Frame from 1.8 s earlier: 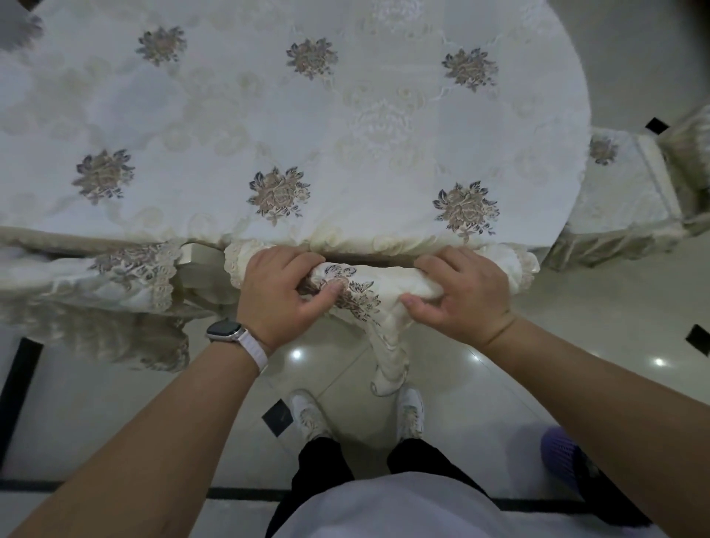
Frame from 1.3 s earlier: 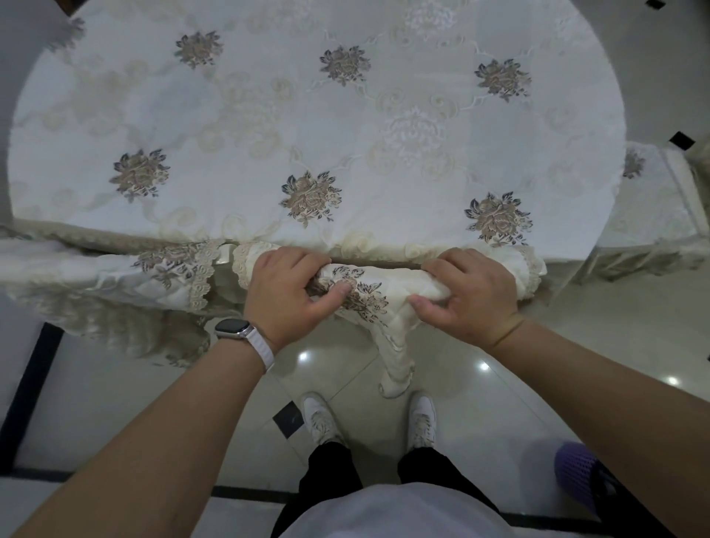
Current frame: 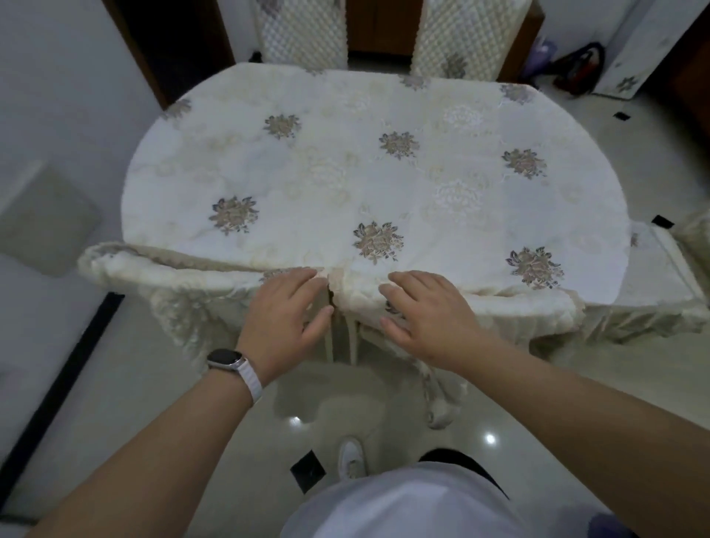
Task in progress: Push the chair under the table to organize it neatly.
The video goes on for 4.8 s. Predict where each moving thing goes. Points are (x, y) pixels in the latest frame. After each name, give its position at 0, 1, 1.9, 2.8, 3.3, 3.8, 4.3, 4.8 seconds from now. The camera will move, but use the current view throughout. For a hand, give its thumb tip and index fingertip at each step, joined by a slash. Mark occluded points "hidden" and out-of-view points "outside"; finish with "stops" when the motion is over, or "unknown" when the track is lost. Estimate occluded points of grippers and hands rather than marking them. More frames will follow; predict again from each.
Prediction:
left hand: (326, 306)/(318, 285) (164, 286)/(146, 268) outside outside outside outside outside outside
right hand: (385, 316)/(389, 293) (206, 260)/(196, 239) outside outside outside (20, 21)/(45, 21) outside/(118, 0) outside

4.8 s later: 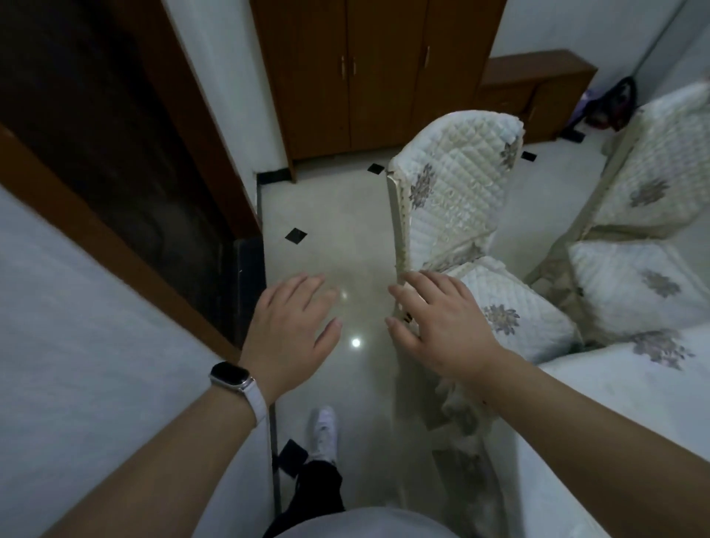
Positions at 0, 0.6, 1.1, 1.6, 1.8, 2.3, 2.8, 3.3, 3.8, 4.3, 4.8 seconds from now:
left hand: (333, 320)/(328, 296) (361, 171)/(367, 160) (351, 120)/(354, 114) (341, 76)/(344, 71) (341, 70)/(346, 67) (354, 45)/(363, 43) (411, 49)/(422, 50) (475, 46)/(486, 51) (489, 71)/(501, 79) (473, 82)/(481, 95) (462, 108)/(472, 124)
right hand: (394, 318)/(399, 291) (395, 178)/(409, 170) (381, 124)/(391, 122) (374, 84)/(383, 85) (373, 76)/(383, 77) (373, 52)/(387, 53) (425, 67)/(439, 71) (482, 67)/(496, 76) (478, 84)/(486, 99) (438, 89)/(437, 105) (431, 123)/(432, 143)

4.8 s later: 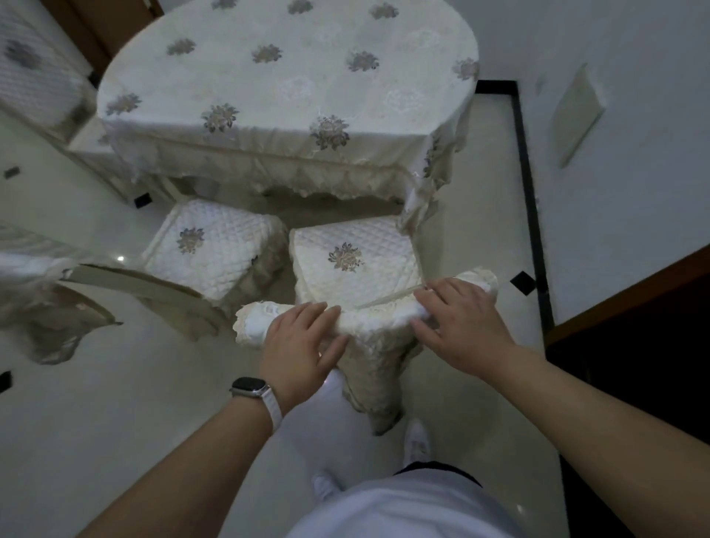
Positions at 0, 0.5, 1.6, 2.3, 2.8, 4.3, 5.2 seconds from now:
chair with cream quilted cover: (366, 305) (369, 305) (314, 270) (310, 243) (322, 224) (340, 190) (330, 177)
left hand: (344, 332)/(335, 314) (345, 322)/(331, 307) (253, 257)/(252, 250) (250, 218)/(254, 212) (269, 180)/(273, 179) (294, 118)/(298, 123) (278, 130)/(278, 122)
right hand: (416, 318)/(423, 296) (400, 318)/(414, 296) (302, 265)/(334, 258) (292, 217)/(324, 219) (308, 182)/(335, 186) (331, 129)/(352, 131) (324, 125)/(334, 122)

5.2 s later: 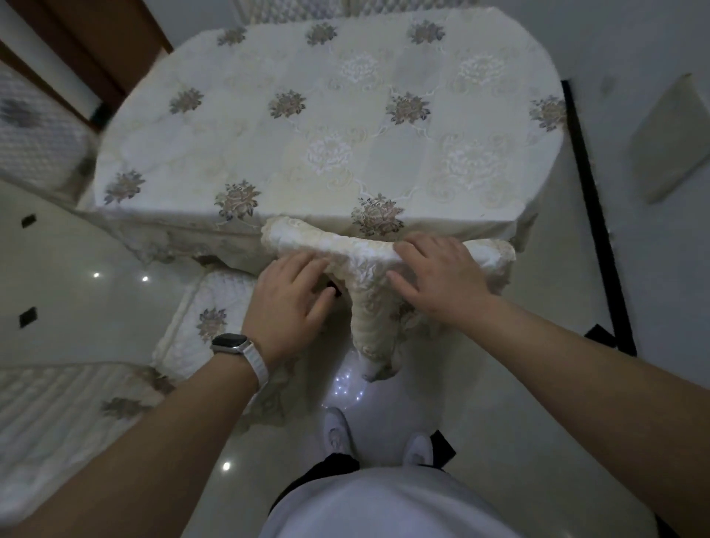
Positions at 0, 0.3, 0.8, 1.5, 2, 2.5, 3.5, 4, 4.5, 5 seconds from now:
chair with cream quilted cover: (377, 266) (393, 285) stops
chair with cream quilted cover: (155, 366) (155, 366) (155, 366) (155, 366) (155, 366) (155, 366) (155, 366) (77, 412) (78, 410) (115, 379)
left hand: (328, 289)/(323, 267) (271, 335)/(265, 306) outside/(44, 491) outside outside outside outside outside outside outside
right hand: (393, 272)/(402, 253) (342, 312)/(346, 281) (122, 490)/(133, 439) outside outside outside outside outside outside outside/(16, 421)

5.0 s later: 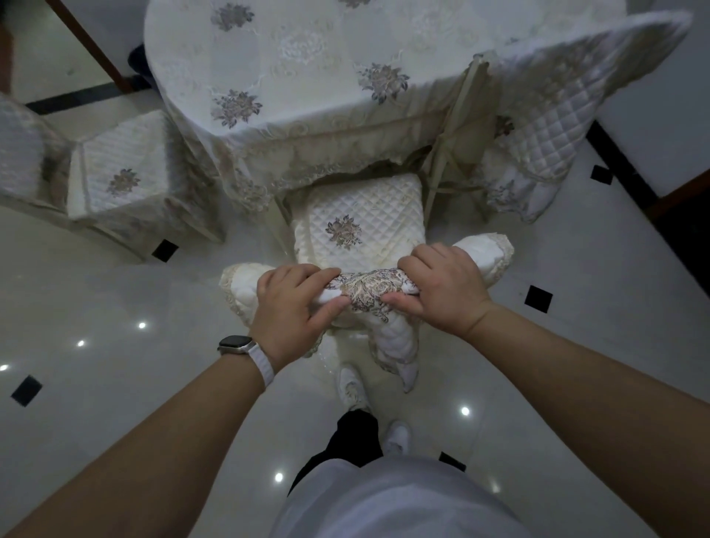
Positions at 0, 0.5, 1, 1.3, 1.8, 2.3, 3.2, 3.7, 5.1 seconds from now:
chair with cream quilted cover: (364, 277) (369, 248) (371, 226) (367, 217) (354, 202) (348, 188) (350, 177) (347, 166) (361, 223)
left hand: (346, 293)/(336, 273) (339, 230)/(338, 216) (344, 190)/(339, 177) (350, 168)/(343, 158) (356, 132)/(340, 134) (349, 110)/(334, 112) (352, 96)/(337, 97) (349, 83)/(335, 85) outside
right hand: (384, 286)/(413, 268) (380, 223)/(408, 212) (379, 176)/(405, 172) (383, 156)/(407, 153) (395, 129)/(404, 119) (387, 103)/(397, 95) (386, 86)/(397, 82) (391, 79)/(392, 79) (2, 161)/(0, 137)

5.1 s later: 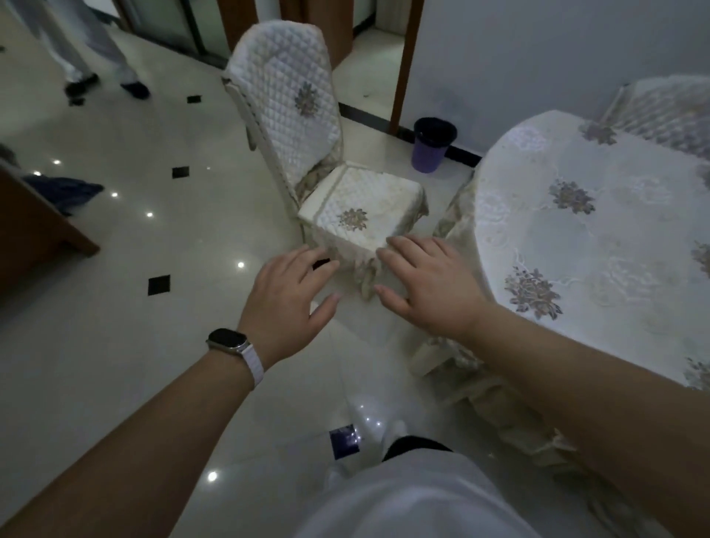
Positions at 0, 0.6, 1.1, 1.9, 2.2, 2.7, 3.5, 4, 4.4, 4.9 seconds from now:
left hand: (333, 291)/(328, 265) (257, 179)/(250, 166) (208, 139)/(202, 128) (102, 69)/(105, 63) (123, 48)/(127, 44) (189, 7)/(195, 3) outside (260, 8)/(275, 17) (268, 22)/(286, 33) (277, 23)/(295, 40)
right hand: (379, 285)/(387, 252) (296, 171)/(298, 155) (245, 128)/(247, 116) (139, 60)/(152, 55) (157, 45)/(169, 42) (214, 11)/(227, 12) (250, 11)/(267, 18) (247, 29)/(262, 40) (251, 37)/(267, 48) (261, 38)/(267, 60)

